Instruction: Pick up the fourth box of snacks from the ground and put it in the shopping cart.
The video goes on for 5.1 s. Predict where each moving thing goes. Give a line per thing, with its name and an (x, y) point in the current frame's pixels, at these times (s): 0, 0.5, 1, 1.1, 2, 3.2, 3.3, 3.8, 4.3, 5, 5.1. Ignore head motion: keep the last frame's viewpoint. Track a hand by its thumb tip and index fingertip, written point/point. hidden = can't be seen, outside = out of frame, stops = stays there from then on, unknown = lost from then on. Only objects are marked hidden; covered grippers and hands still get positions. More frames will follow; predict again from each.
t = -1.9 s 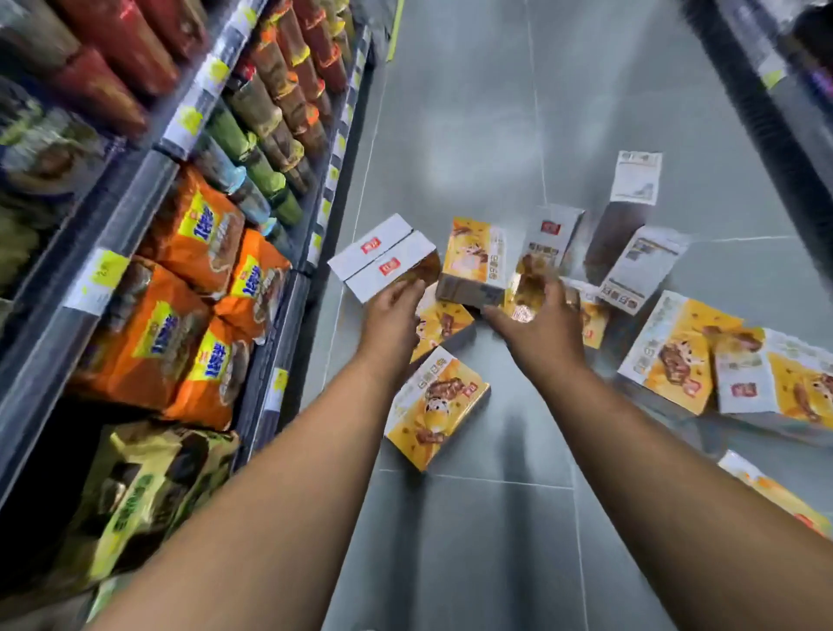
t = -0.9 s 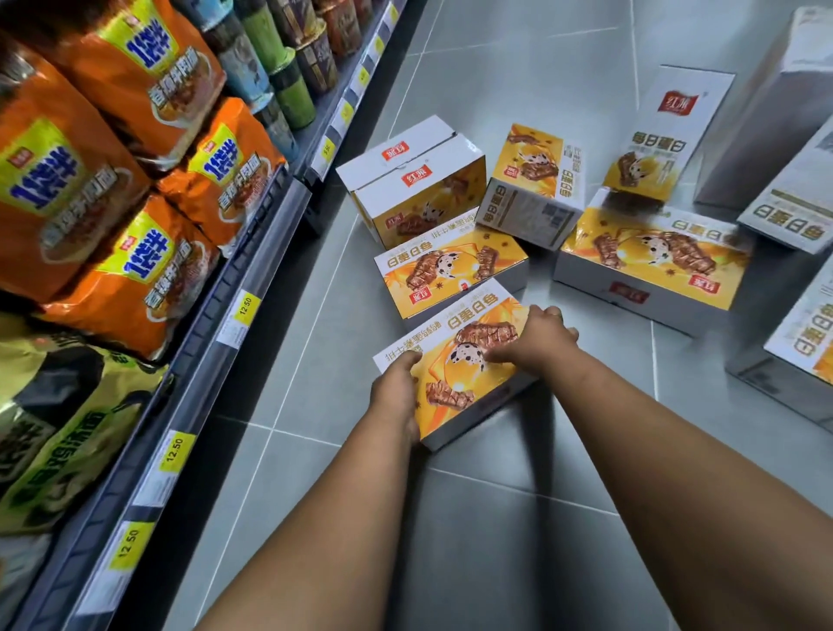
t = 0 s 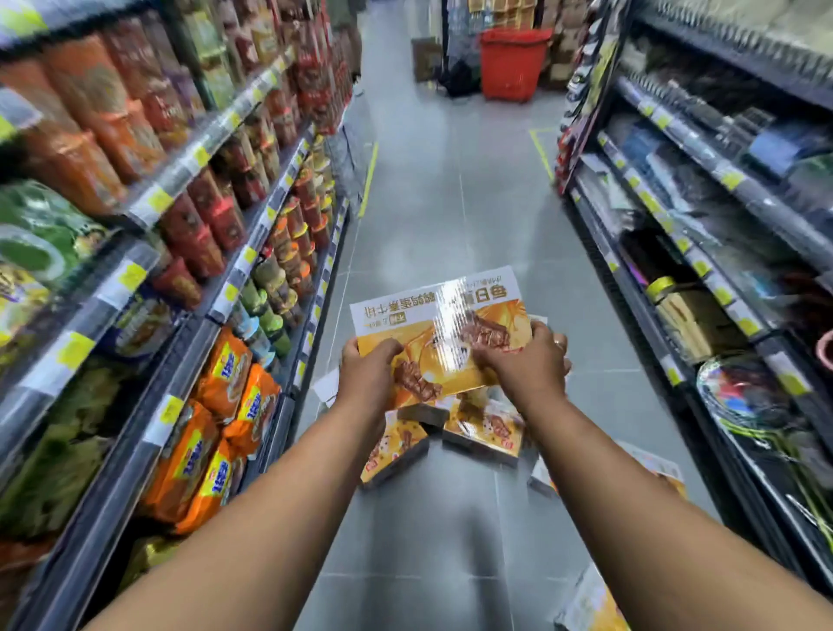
left hand: (400, 341)/(389, 332) outside unknown
right hand: (481, 338)/(530, 318) outside unknown

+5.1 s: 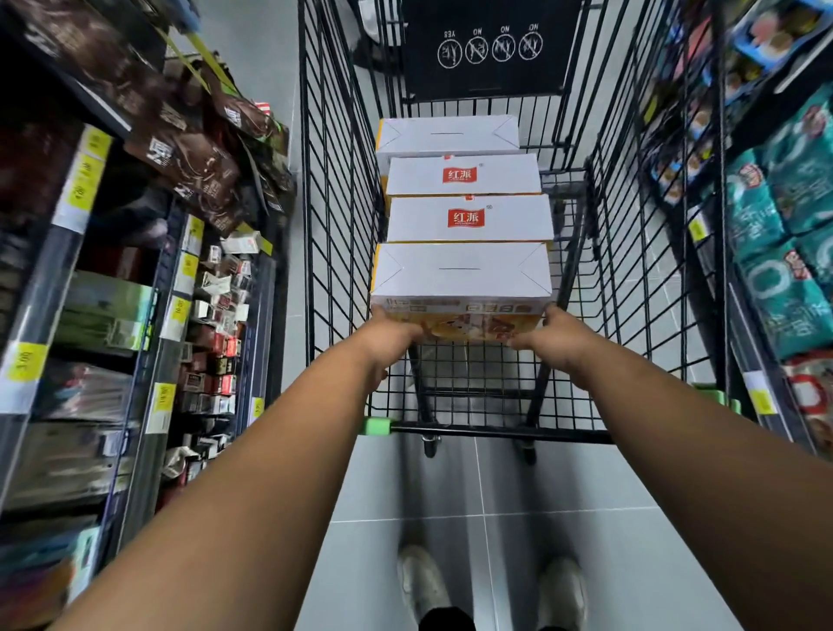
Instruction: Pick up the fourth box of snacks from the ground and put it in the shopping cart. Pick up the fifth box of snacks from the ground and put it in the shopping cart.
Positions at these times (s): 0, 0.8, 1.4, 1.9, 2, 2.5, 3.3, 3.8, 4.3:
yellow and white snack box: (462, 288) (489, 300) stops
left hand: (423, 339)/(399, 312) (726, 185)/(657, 183) unknown
right hand: (515, 347)/(524, 319) outside unknown

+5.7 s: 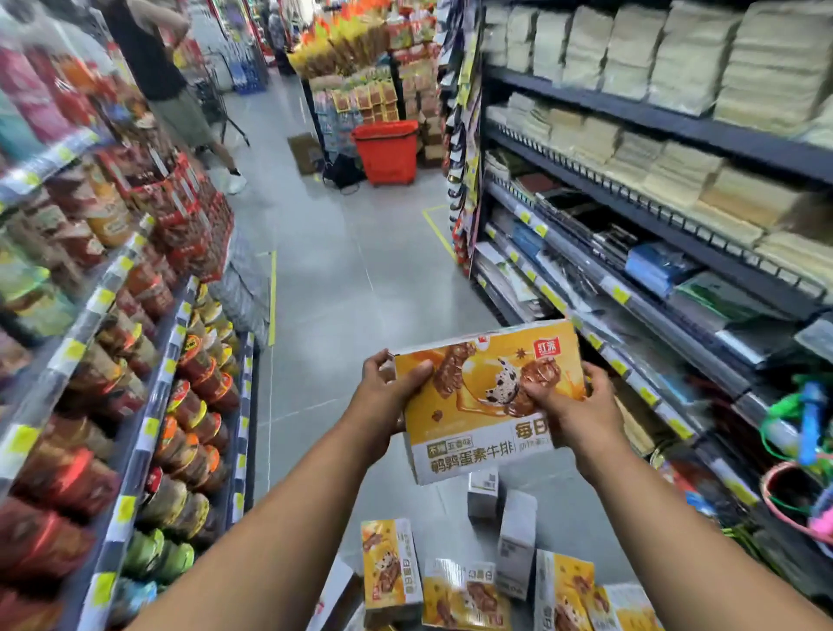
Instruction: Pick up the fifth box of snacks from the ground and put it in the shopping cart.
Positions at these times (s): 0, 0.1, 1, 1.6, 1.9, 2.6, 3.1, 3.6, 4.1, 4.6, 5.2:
yellow and white snack box: (489, 399) (524, 368) hidden hidden hidden hidden hidden hidden hidden hidden hidden
left hand: (431, 357)/(400, 345) (455, 319)/(433, 313) unknown
right hand: (526, 380)/(573, 355) (571, 352)/(630, 324) unknown

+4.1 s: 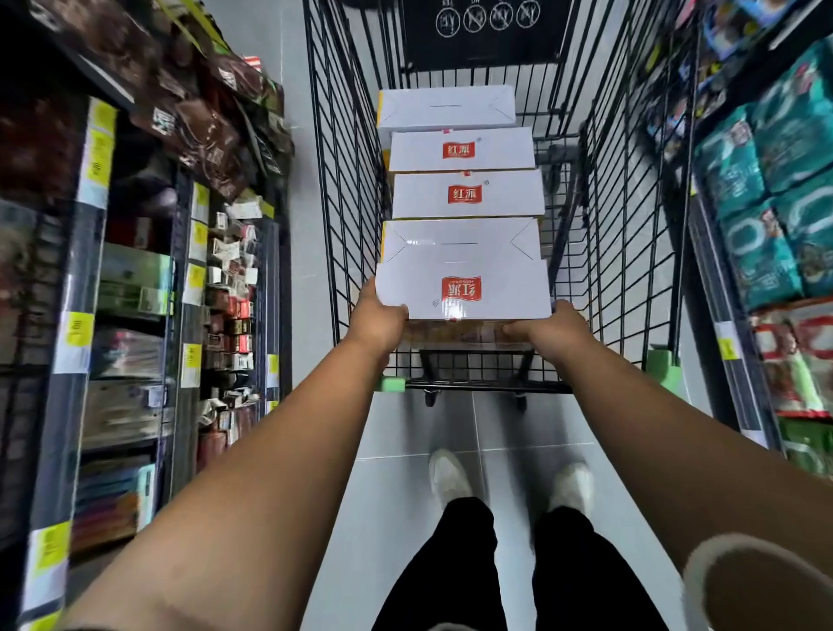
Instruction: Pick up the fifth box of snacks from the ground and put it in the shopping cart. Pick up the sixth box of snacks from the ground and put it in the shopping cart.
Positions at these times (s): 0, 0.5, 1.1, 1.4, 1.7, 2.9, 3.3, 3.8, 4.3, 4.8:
yellow and white snack box: (463, 298) (461, 317) (484, 369) (484, 369) hidden hidden hidden hidden hidden hidden
left hand: (403, 313)/(393, 280) (419, 304)/(398, 285) (265, 217)/(217, 183) unknown
right hand: (505, 332)/(532, 313) (502, 344)/(518, 316) (421, 211)/(468, 148) unknown

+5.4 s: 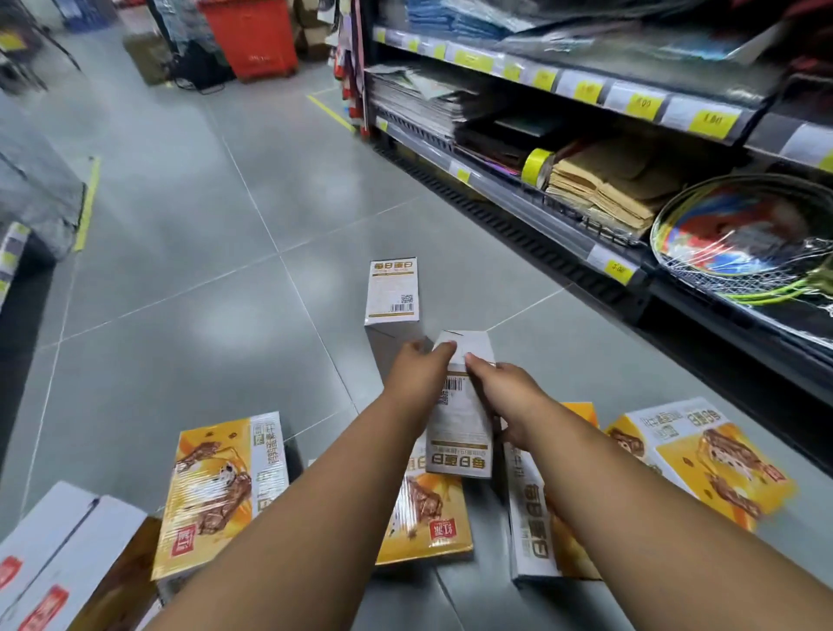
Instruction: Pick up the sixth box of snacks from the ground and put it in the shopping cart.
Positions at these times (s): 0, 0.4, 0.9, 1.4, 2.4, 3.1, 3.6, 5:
yellow and white snack box: (459, 403) (458, 392) (443, 384) (464, 328) hidden hidden hidden hidden
left hand: (454, 344)/(445, 343) (496, 410)/(431, 342) (447, 367)/(395, 313) (392, 305)/(366, 274) unknown
right hand: (464, 351)/(462, 374) (502, 334)/(470, 366) (503, 336)/(498, 356) (515, 316)/(502, 336) unknown

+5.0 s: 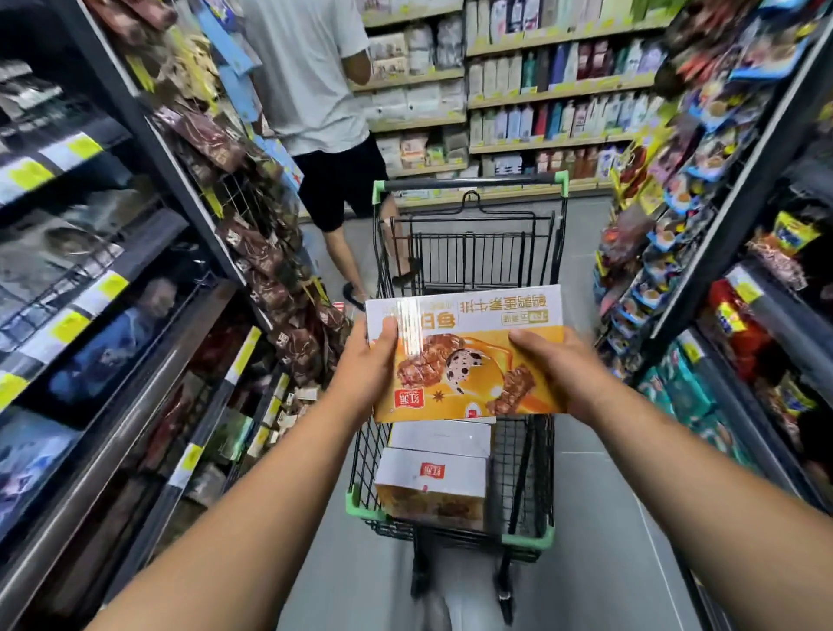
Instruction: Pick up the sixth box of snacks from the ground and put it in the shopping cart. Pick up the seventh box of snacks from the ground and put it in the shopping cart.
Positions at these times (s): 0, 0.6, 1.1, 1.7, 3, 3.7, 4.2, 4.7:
yellow and white snack box: (466, 354) (449, 331) (449, 313) (446, 320) (428, 303) hidden hidden hidden
left hand: (398, 315)/(397, 314) (402, 302)/(408, 297) (408, 301)/(408, 293) (409, 316)/(402, 301) (615, 90)/(616, 67) unknown
right hand: (507, 334)/(517, 329) (465, 312)/(484, 309) (462, 305)/(479, 297) (469, 323)/(476, 311) (700, 98)/(770, 95) unknown

